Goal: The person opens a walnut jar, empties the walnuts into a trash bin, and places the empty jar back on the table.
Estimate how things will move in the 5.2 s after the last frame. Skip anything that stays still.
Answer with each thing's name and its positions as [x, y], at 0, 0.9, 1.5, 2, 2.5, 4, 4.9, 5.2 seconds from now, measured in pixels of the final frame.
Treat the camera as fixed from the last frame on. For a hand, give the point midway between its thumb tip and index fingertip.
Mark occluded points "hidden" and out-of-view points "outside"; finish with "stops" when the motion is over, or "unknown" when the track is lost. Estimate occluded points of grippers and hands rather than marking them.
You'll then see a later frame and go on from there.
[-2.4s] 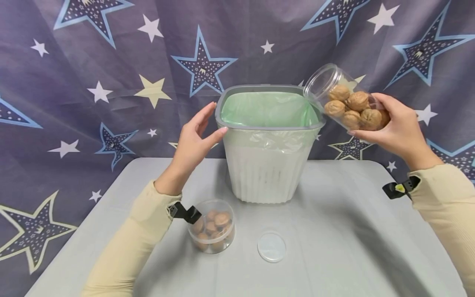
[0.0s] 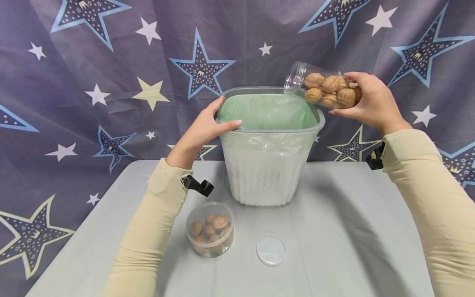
tall clear plastic jar: [322, 87] [319, 84] [314, 86] [311, 89] [310, 89] [306, 91] [303, 94] [302, 89]
bunch of large light-brown walnuts: [332, 90] [329, 89] [324, 89] [316, 90] [313, 91] [308, 96] [305, 96] [304, 91]
right hand: [333, 95] [330, 92] [326, 93] [323, 93] [322, 91] [320, 90] [317, 89] [317, 84]

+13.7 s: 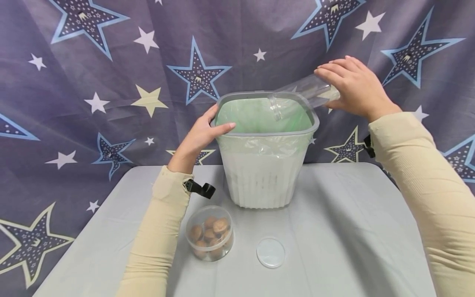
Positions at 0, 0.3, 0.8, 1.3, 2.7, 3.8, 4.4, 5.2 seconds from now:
tall clear plastic jar: [302, 97] [301, 95] [301, 95] [308, 94] [337, 133] [327, 178] [320, 193] [322, 196]
right hand: [316, 89] [313, 87] [314, 88] [322, 93] [332, 147] [318, 183] [310, 201] [312, 204]

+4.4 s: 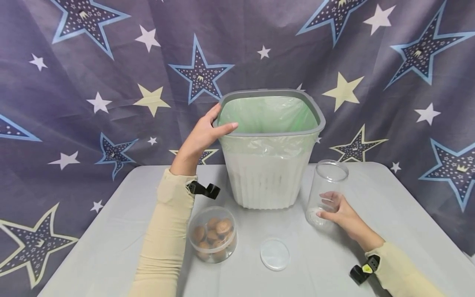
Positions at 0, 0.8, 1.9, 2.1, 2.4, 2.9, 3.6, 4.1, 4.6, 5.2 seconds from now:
left hand: [226, 111] [224, 112] [225, 111] [222, 112] [216, 118] [205, 150] [201, 196] [197, 209] [195, 213] [197, 224]
right hand: [316, 202] [317, 206] [334, 178] [343, 170] [349, 167] [333, 184] [282, 209] [251, 230] [235, 237] [228, 237]

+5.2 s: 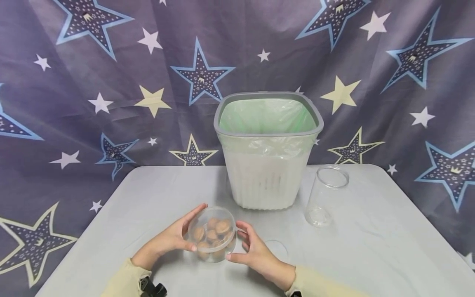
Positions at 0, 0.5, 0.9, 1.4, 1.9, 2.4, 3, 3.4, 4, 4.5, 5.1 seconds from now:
short round lidded container of walnuts: [213, 234] [212, 234] [213, 234] [214, 234] [218, 224] [230, 215] [246, 214] [252, 211] [258, 207] [261, 206] [263, 207]
left hand: [197, 223] [197, 225] [197, 225] [198, 226] [200, 218] [215, 213] [231, 209] [237, 206] [243, 202] [245, 201] [248, 201]
right hand: [228, 236] [224, 234] [224, 234] [223, 234] [224, 221] [235, 215] [251, 214] [256, 211] [263, 210] stops

